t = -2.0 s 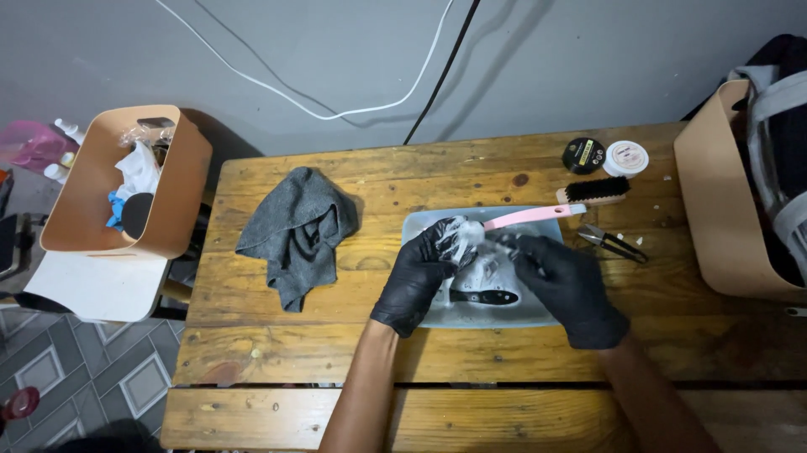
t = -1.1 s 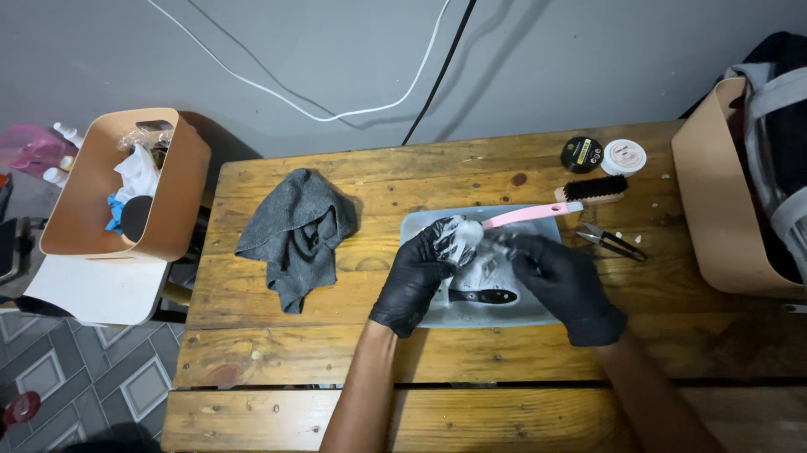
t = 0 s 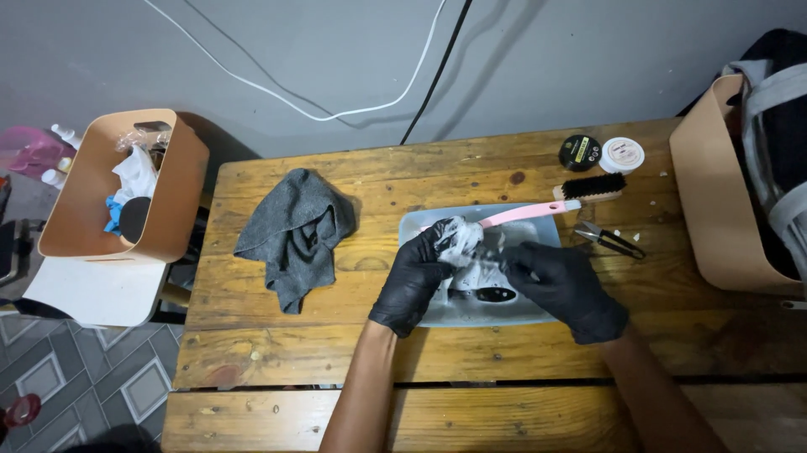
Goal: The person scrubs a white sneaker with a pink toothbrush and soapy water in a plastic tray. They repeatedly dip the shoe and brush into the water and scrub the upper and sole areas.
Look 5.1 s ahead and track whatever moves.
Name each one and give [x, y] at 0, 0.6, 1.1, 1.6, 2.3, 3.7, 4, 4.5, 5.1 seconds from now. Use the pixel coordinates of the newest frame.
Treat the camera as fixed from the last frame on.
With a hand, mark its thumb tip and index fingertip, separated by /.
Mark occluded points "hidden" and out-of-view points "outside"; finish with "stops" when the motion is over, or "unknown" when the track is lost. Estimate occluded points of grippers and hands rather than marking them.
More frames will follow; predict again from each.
soapy white shoelace bundle: [458, 242] [457, 241] [459, 241] [458, 242] [458, 241] [459, 238] [471, 245] [490, 248] [491, 208]
clear-handled toothbrush: [499, 257] [498, 241] [501, 248] [496, 258] [495, 262] [503, 236] [523, 240] [524, 199] [516, 155]
left hand: [466, 269]/[465, 219] [461, 269]/[454, 218] [461, 268]/[455, 219] [462, 270]/[457, 218] [464, 271]/[457, 217] [462, 266]/[455, 211] [476, 268]/[474, 220] [493, 258]/[490, 214] [491, 218]/[496, 212]
right hand: [504, 269]/[501, 259] [513, 254]/[510, 238] [512, 261]/[509, 251] [501, 273]/[498, 261] [503, 274]/[501, 264] [517, 250]/[516, 234] [519, 256]/[523, 233] [500, 210]/[498, 224] [475, 213]/[486, 182]

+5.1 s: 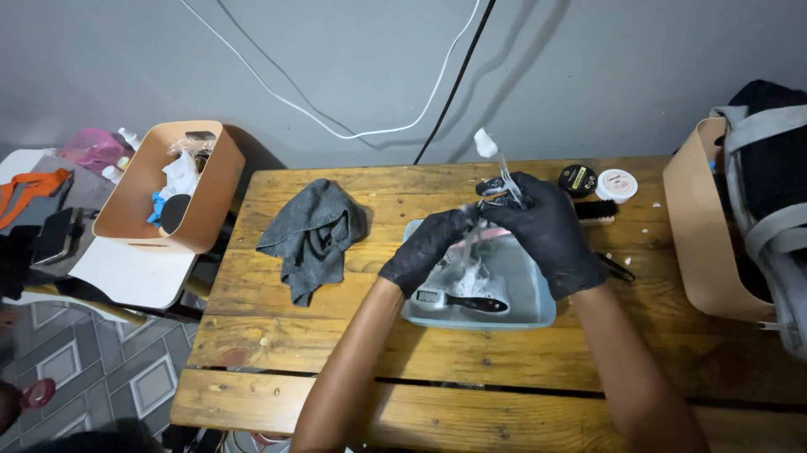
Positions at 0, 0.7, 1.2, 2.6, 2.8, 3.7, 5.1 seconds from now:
soapy white shoelace bundle: [480, 216] [468, 234] [458, 232] [472, 241] [472, 240] stops
clear-handled toothbrush: [503, 172] [483, 204] [517, 264] [505, 228] [505, 227] [504, 231] [501, 234]
left hand: [479, 224]/[486, 221] [468, 214]/[474, 209] [455, 213]/[464, 216] [467, 263]/[488, 232] [469, 262]/[487, 235] [467, 263]/[485, 232] [471, 258]/[486, 226]
right hand: [466, 219]/[477, 194] [474, 228]/[474, 207] [534, 265]/[542, 269] [504, 236]/[540, 245] [509, 232]/[535, 244] [516, 242]/[527, 247] [513, 244]/[523, 249]

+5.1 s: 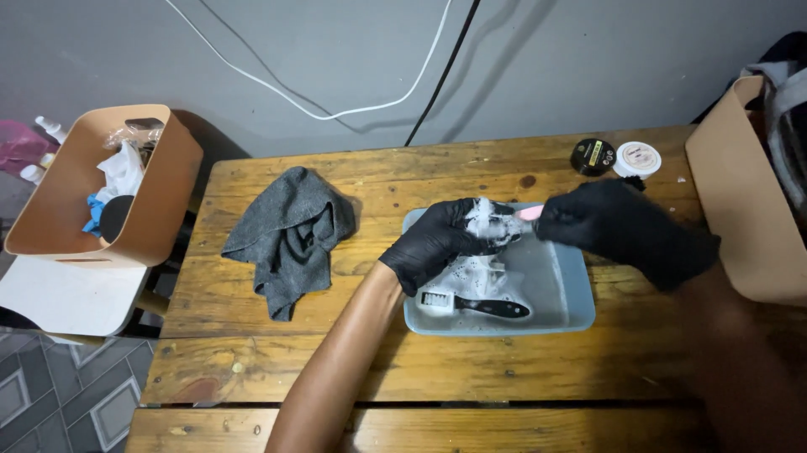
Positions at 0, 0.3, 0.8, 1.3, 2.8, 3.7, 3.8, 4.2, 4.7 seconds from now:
left hand: [498, 251]/[511, 211] [498, 251]/[512, 217] [496, 246]/[512, 211] [492, 250]/[505, 213] [499, 249]/[501, 202] [504, 250]/[504, 202] [504, 245]/[501, 195] [504, 236]/[507, 190] [504, 247]/[510, 192]
right hand: [540, 230]/[551, 236] [539, 223]/[548, 229] [527, 217]/[562, 221] [538, 221]/[556, 229] [532, 229]/[539, 225] [531, 234]/[538, 227] [531, 217]/[543, 212] [522, 227]/[533, 221] [529, 232]/[536, 223]

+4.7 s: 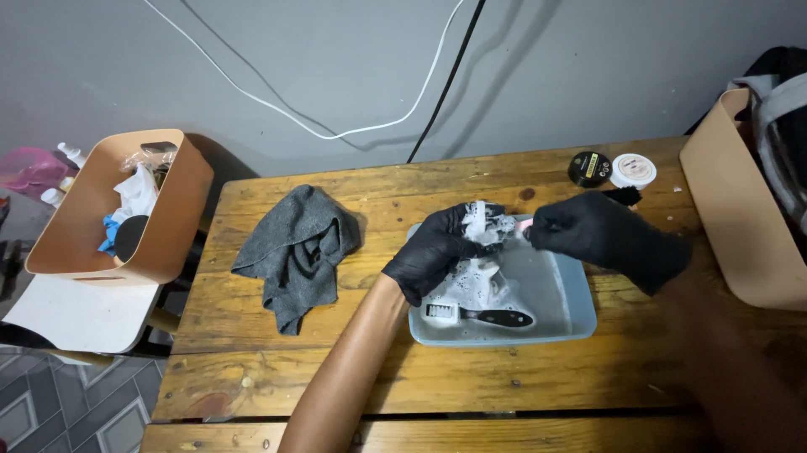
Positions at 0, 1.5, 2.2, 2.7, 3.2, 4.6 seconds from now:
clear-handled toothbrush: [520, 224] [519, 221] [518, 220] [519, 213] stops
right hand: [528, 242]/[535, 233] [527, 230]/[539, 228] [522, 231]/[533, 227] [529, 222]/[537, 217] [534, 215]/[543, 210] [527, 220]/[535, 210]

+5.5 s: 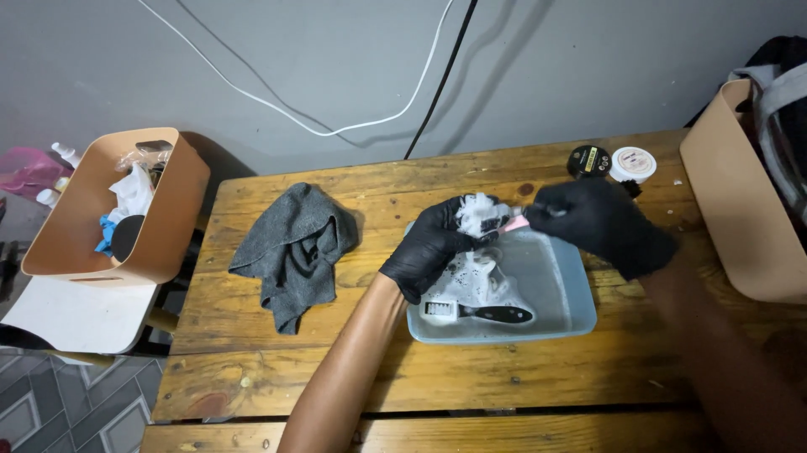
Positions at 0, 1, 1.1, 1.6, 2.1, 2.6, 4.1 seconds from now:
right hand: [528, 218]/[535, 207] [529, 222]/[535, 206] [527, 236]/[531, 222] [526, 240]/[529, 226] [523, 238]/[528, 225] [526, 234]/[531, 224] [530, 212]/[541, 211]

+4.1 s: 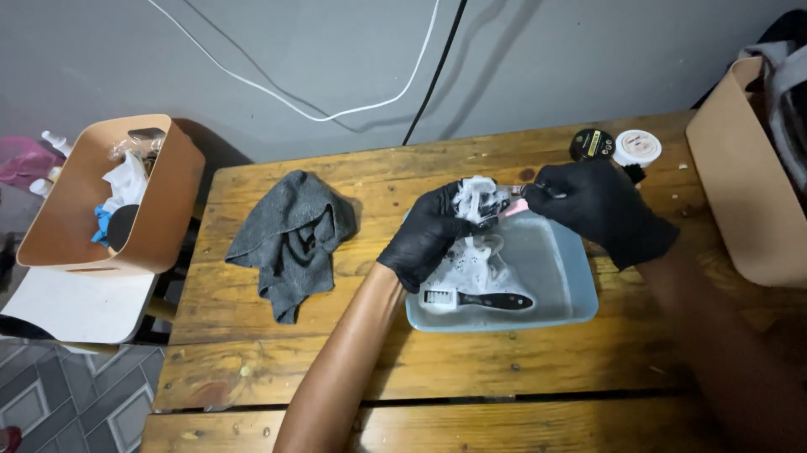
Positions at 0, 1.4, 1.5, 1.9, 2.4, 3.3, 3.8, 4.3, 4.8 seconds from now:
clear-handled toothbrush: [517, 190] [517, 193] [521, 197] [511, 249] [491, 246] [527, 203] [517, 198] [519, 191] [518, 188]
left hand: [488, 234]/[489, 186] [487, 237]/[490, 186] [488, 242]/[492, 192] [478, 215]/[482, 184] [477, 200]/[477, 180] [485, 222]/[491, 184] [484, 225]/[491, 183] [485, 224]/[486, 179] [490, 222]/[486, 176]
right hand: [530, 200]/[541, 198] [531, 201]/[538, 193] [538, 209]/[543, 200] [525, 258]/[526, 255] [499, 260]/[502, 252] [550, 212]/[541, 206] [527, 203]/[529, 186] [532, 199]/[532, 187] [526, 192]/[529, 180]

